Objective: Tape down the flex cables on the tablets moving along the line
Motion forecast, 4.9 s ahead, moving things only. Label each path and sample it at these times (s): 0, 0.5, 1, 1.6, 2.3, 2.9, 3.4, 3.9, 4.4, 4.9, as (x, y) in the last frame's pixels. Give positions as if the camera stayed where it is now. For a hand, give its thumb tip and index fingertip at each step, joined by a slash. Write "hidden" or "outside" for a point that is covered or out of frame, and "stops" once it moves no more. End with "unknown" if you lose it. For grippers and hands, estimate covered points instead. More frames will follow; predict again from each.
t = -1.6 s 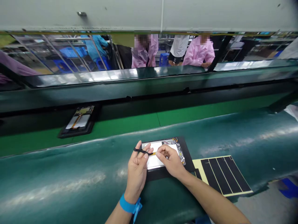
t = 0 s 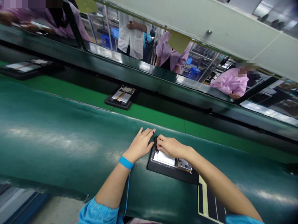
open tablet on black tray: (173, 161) (173, 161) (173, 161) (173, 160) (175, 155) (194, 124) stops
open tablet on black tray: (122, 96) (122, 96) (122, 96) (122, 96) (122, 96) (122, 96) (122, 96) (142, 109) (158, 119) (198, 156)
black tape strip: hidden hidden hidden hidden (149, 127) (148, 126) (142, 125) (140, 125) (138, 124) (143, 127)
left hand: (151, 142)/(156, 131) (152, 145)/(156, 131) (154, 146)/(157, 130) (154, 143)/(155, 128) (151, 136)/(153, 124) (150, 133)/(150, 123) (145, 131)/(144, 121) (143, 129)/(143, 120) (143, 127)/(141, 119) (148, 131)/(146, 123)
right hand: (158, 148)/(159, 150) (158, 147)/(159, 148) (159, 147)/(159, 148) (161, 143)/(158, 138) (161, 174)/(155, 157) (158, 134)/(157, 130) (151, 109)/(151, 110) unknown

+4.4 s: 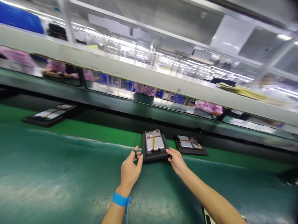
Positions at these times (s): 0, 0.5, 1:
open tablet on black tray: (155, 145) (197, 179) (166, 179)
left hand: (140, 155)/(138, 147) (146, 159)/(143, 150) (145, 158)/(141, 150)
right hand: (164, 148)/(165, 150) (208, 205)/(204, 198) unknown

